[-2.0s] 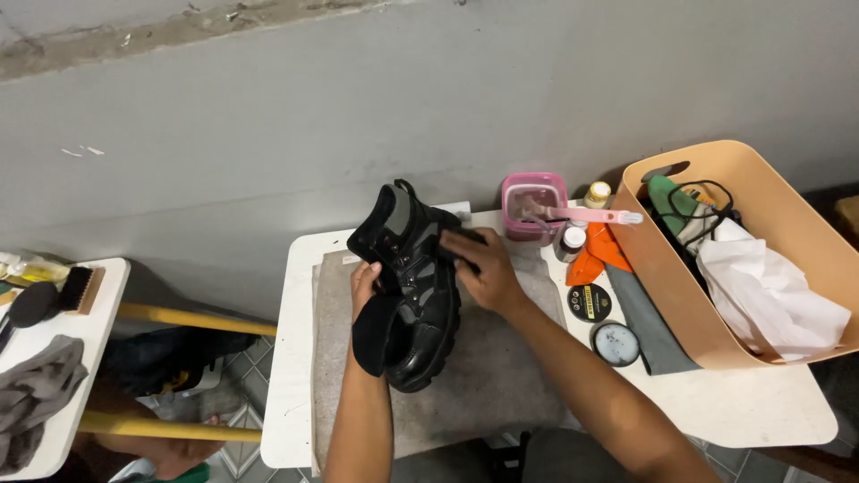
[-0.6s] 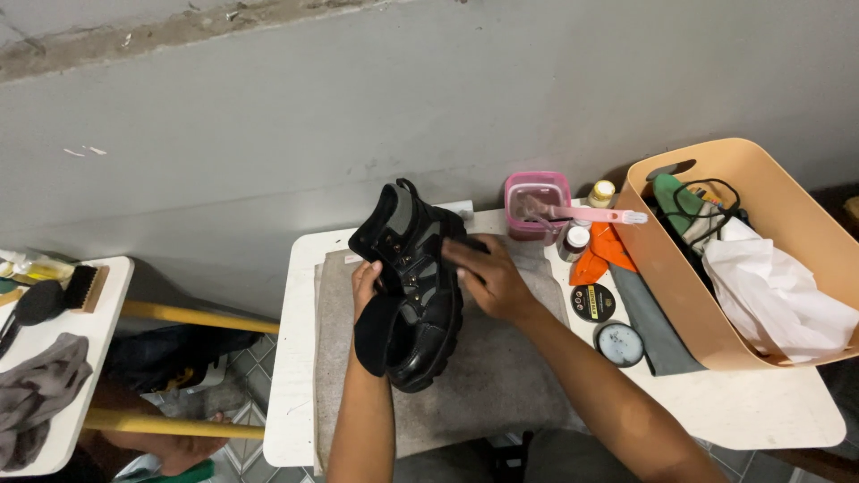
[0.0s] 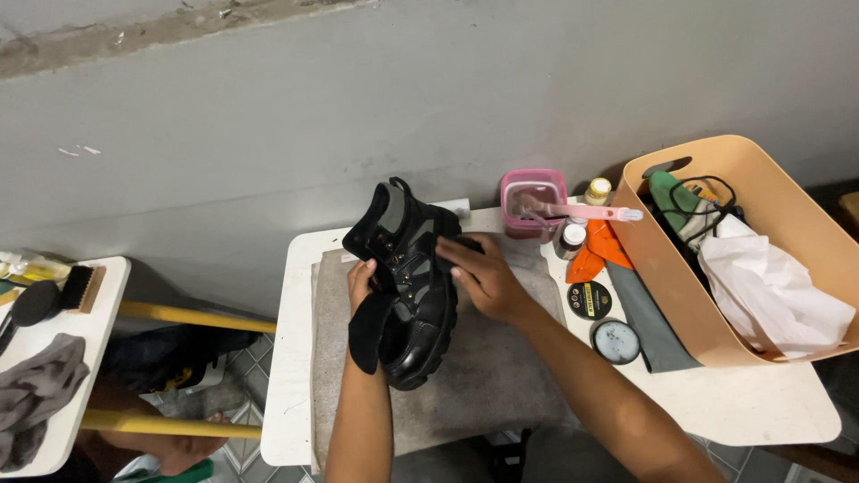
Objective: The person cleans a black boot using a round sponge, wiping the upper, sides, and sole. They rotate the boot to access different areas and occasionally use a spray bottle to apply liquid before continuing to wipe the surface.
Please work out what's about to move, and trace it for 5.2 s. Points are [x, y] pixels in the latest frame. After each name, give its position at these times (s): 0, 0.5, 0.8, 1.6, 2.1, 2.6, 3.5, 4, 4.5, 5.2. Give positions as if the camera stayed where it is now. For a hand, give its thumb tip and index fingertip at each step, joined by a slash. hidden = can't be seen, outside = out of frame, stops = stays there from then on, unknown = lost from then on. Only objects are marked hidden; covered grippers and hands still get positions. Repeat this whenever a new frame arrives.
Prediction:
round black sponge: [459, 252] [461, 266] [469, 259] [463, 272] [444, 297] [456, 296] [458, 310] [450, 300] [457, 294] [469, 271]
right hand: [461, 264]/[438, 247] [467, 277]/[445, 279] [479, 265]/[444, 242] [464, 282]/[434, 266] [441, 321]/[423, 313] [450, 305]/[439, 297] [452, 316]/[439, 310] [443, 307]/[430, 293] [447, 304]/[435, 294] [461, 280]/[447, 266]

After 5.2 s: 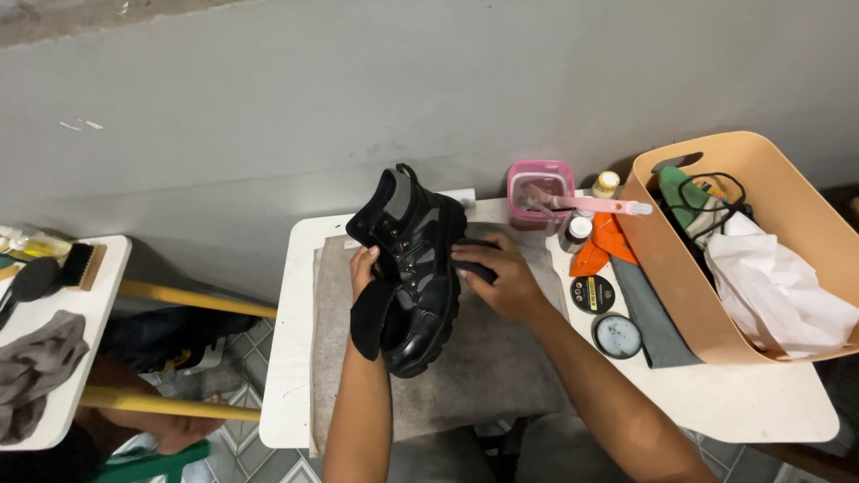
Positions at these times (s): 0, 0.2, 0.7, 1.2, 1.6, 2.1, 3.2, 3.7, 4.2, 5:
round black sponge: [474, 262] [476, 270] [468, 273] [459, 293] [460, 283] [464, 278] [464, 266] [468, 258] [475, 272] [463, 272]
left hand: [378, 250]/[381, 252] [379, 245]/[378, 239] [388, 252]/[392, 241] [393, 251]/[395, 234] [393, 252]/[394, 234] [393, 251]/[395, 233] [387, 252]/[391, 238] [386, 253]/[390, 239] [381, 253]/[385, 240] [369, 248]/[375, 239]
right hand: [466, 270]/[452, 256] [464, 280]/[455, 265] [458, 288]/[452, 268] [451, 305]/[437, 303] [456, 294]/[442, 293] [458, 271]/[451, 259] [454, 277]/[449, 241] [463, 265]/[456, 231] [470, 274]/[456, 260] [458, 278]/[445, 256]

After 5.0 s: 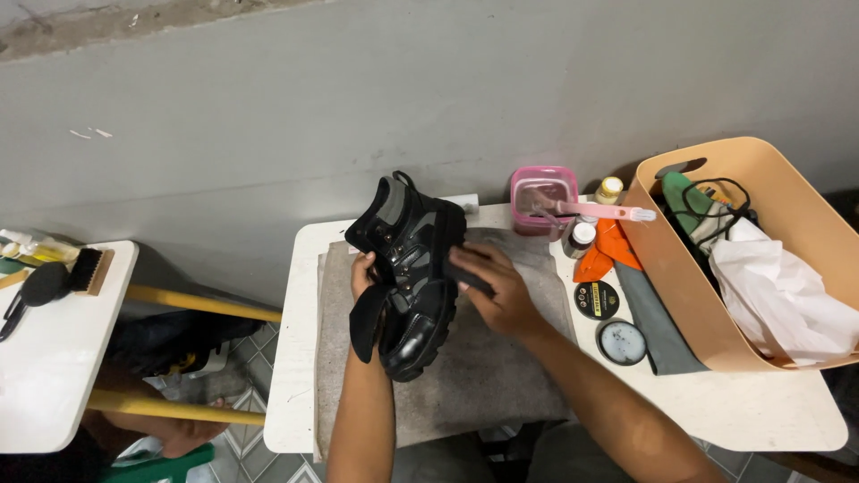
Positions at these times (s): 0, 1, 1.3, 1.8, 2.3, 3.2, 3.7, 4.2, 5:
round black sponge: [470, 276] [479, 275] [458, 349] [462, 289] [462, 289] [419, 465] [626, 360] [626, 364] [654, 354]
right hand: [464, 282]/[452, 260] [474, 276]/[463, 257] [456, 364]/[439, 355] [461, 300]/[449, 284] [461, 298]/[444, 285] [418, 477]/[396, 458] [607, 373]/[613, 342] [616, 379]/[611, 349] [651, 367]/[642, 335]

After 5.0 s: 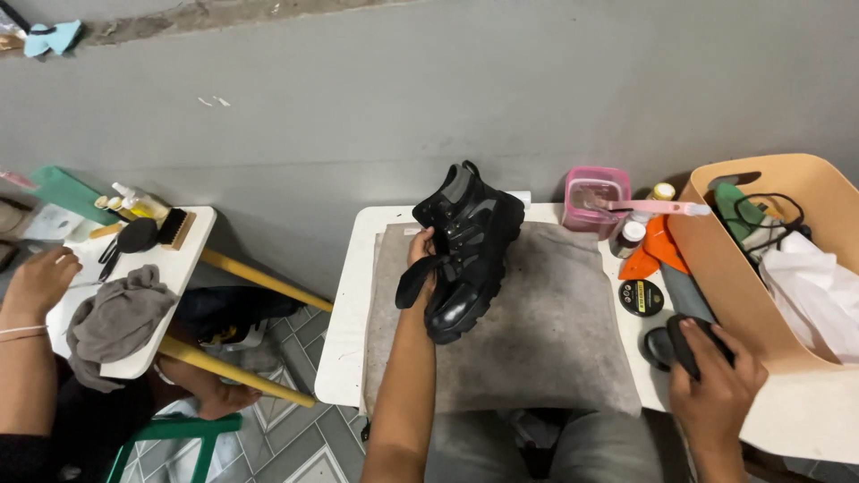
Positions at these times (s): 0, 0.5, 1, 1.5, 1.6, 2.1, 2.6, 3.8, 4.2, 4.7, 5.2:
round black sponge: [695, 345] [625, 328] [465, 349] [461, 365] [477, 350] [474, 354] [488, 308] [526, 269] [506, 281] [513, 256] [507, 232]
left hand: [430, 229]/[431, 227] [428, 229]/[428, 236] [425, 228]/[429, 231] [424, 234]/[426, 238] [429, 230]/[418, 249] [426, 233]/[426, 244] [429, 230]/[431, 238] stops
right hand: [691, 359]/[685, 325] [611, 340]/[627, 301] [459, 373]/[438, 345] [468, 377]/[437, 358] [473, 362]/[459, 336] [472, 363]/[451, 355] [491, 321]/[471, 309] [532, 278]/[507, 268] [510, 292]/[490, 282] [509, 258]/[494, 244] [507, 234]/[499, 214]

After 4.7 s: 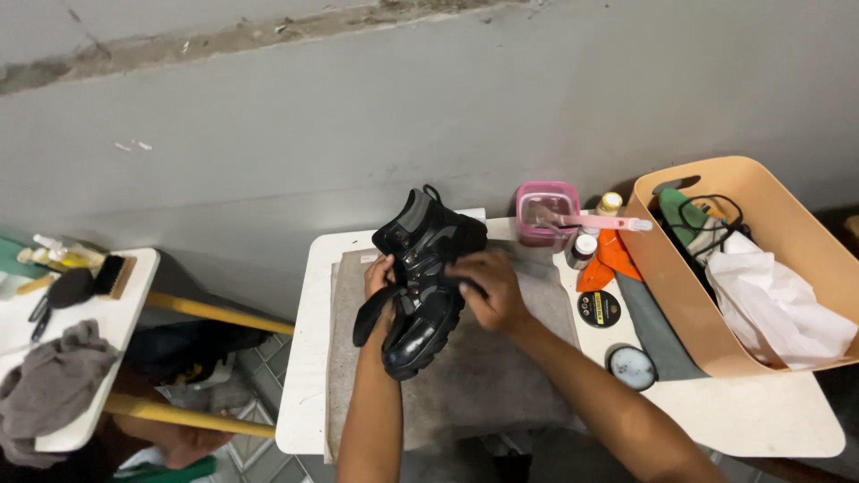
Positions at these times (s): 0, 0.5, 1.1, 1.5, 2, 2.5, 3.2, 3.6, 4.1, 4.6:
round black sponge: [467, 280] [458, 257] [439, 242] [464, 240] [475, 249] [468, 283] [457, 341] [445, 350] [440, 350] [448, 343]
right hand: [462, 283]/[447, 270] [458, 260]/[448, 240] [442, 255]/[424, 227] [458, 243]/[450, 221] [473, 257]/[466, 232] [466, 293]/[451, 268] [456, 354]/[439, 333] [451, 366]/[430, 340] [446, 366]/[426, 343] [453, 358]/[431, 335]

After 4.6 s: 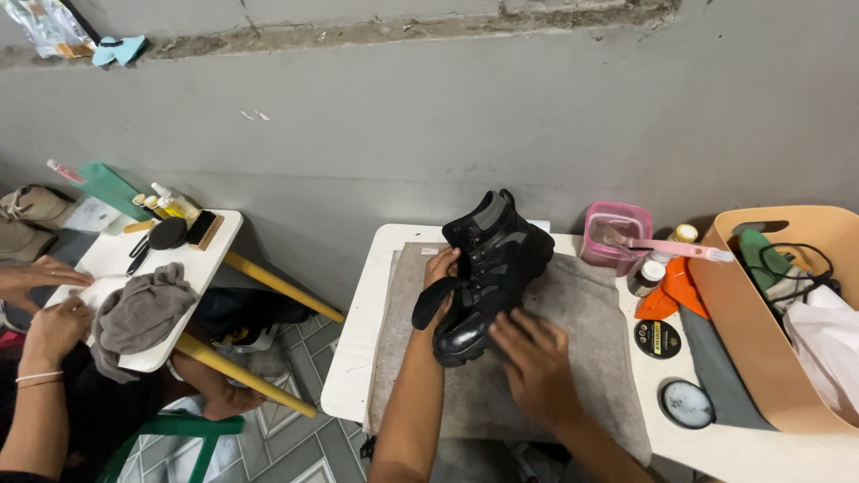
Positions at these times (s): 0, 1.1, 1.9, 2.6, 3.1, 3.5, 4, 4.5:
round black sponge: [507, 338] [490, 349] [522, 307] [490, 361] [690, 400] [686, 402] [738, 409] [650, 414]
left hand: [459, 249]/[453, 258] [458, 251]/[449, 264] [462, 250]/[461, 259] [464, 250]/[456, 265] [474, 255]/[474, 244] [460, 252]/[461, 242] [461, 257]/[449, 239] [474, 330]/[468, 302]
right hand: [509, 355]/[493, 326] [496, 380]/[466, 358] [520, 327]/[518, 292] [505, 386]/[468, 367] [692, 431]/[677, 383] [681, 433]/[667, 389] [739, 413]/[741, 385] [664, 420]/[664, 391]

